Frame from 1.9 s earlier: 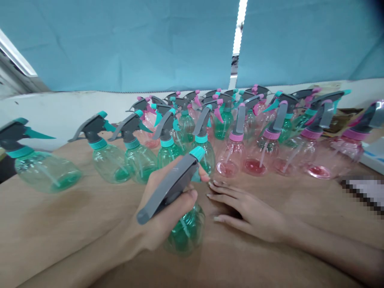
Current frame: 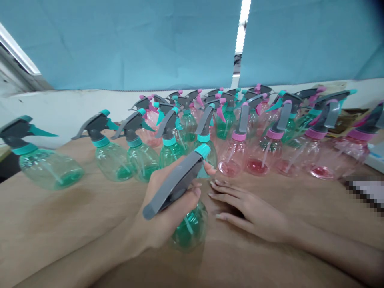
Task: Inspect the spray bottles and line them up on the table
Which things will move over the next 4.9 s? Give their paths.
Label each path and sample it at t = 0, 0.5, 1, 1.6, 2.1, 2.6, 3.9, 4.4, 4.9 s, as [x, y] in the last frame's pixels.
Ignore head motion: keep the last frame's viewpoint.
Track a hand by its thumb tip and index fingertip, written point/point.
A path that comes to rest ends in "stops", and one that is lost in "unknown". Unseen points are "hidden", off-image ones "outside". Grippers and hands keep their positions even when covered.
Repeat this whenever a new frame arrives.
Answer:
left hand: [201, 188]/[216, 171] [197, 190]/[203, 187] [199, 187]/[210, 165] [198, 188]/[213, 163] unknown

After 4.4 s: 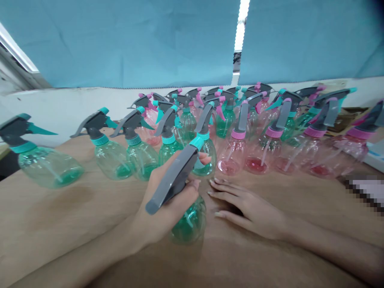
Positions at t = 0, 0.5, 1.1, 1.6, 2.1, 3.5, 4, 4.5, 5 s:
left hand: [198, 185]/[206, 158] [198, 185]/[207, 160] [197, 186]/[207, 160] [193, 187]/[205, 177] [195, 185]/[210, 166] [200, 179]/[208, 160] [200, 179]/[208, 160] [197, 186]/[208, 177] [198, 183]/[207, 173]

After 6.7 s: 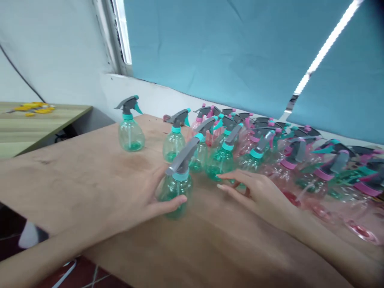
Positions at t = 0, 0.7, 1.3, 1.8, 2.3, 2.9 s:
green spray bottle with grey and teal trigger: hidden [145, 142] [150, 137] [151, 136] [152, 133] [152, 133]
green spray bottle with grey and teal trigger: [175, 139] [174, 142] [177, 143] [177, 142] [171, 149] [180, 189]
right hand: [223, 187]/[217, 180] [165, 145]/[180, 129] [170, 141]/[181, 134] [169, 143]/[182, 133] [164, 151]/[174, 138] [173, 207]/[184, 186]

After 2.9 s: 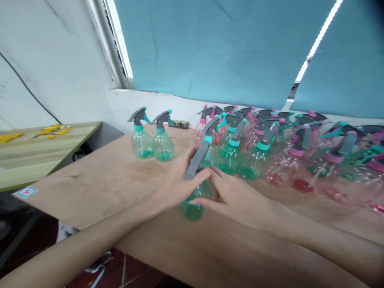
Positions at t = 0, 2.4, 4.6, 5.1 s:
green spray bottle with grey and teal trigger: [196, 186] hidden [276, 179] [272, 181]
right hand: [193, 202]/[199, 183] [275, 211]/[262, 191] [274, 211]/[261, 193] unknown

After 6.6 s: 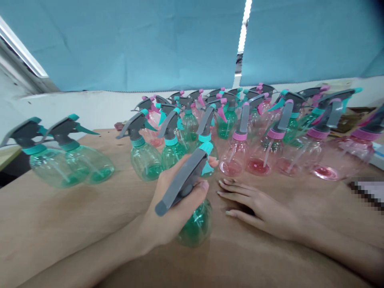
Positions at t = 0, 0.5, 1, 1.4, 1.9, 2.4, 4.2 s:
left hand: [207, 185]/[216, 167] [200, 189]/[211, 182] [200, 182]/[212, 164] [204, 187]/[216, 162] [205, 184]/[216, 165] [207, 183]/[215, 165] [206, 180]/[215, 160]

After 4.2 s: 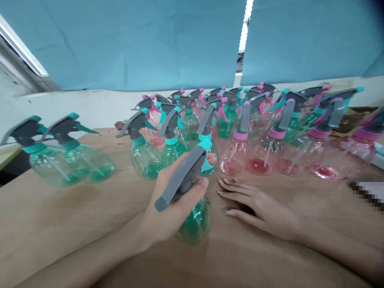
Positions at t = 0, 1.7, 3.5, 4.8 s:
green spray bottle with grey and teal trigger: [191, 206] [191, 206] [192, 206] [92, 186]
left hand: [207, 179]/[215, 160] [208, 180]/[217, 162] [214, 184]/[211, 170] [95, 181]/[98, 170]
right hand: [230, 215]/[217, 192] [229, 213]/[218, 193] [230, 214]/[216, 193] [138, 171]/[148, 147]

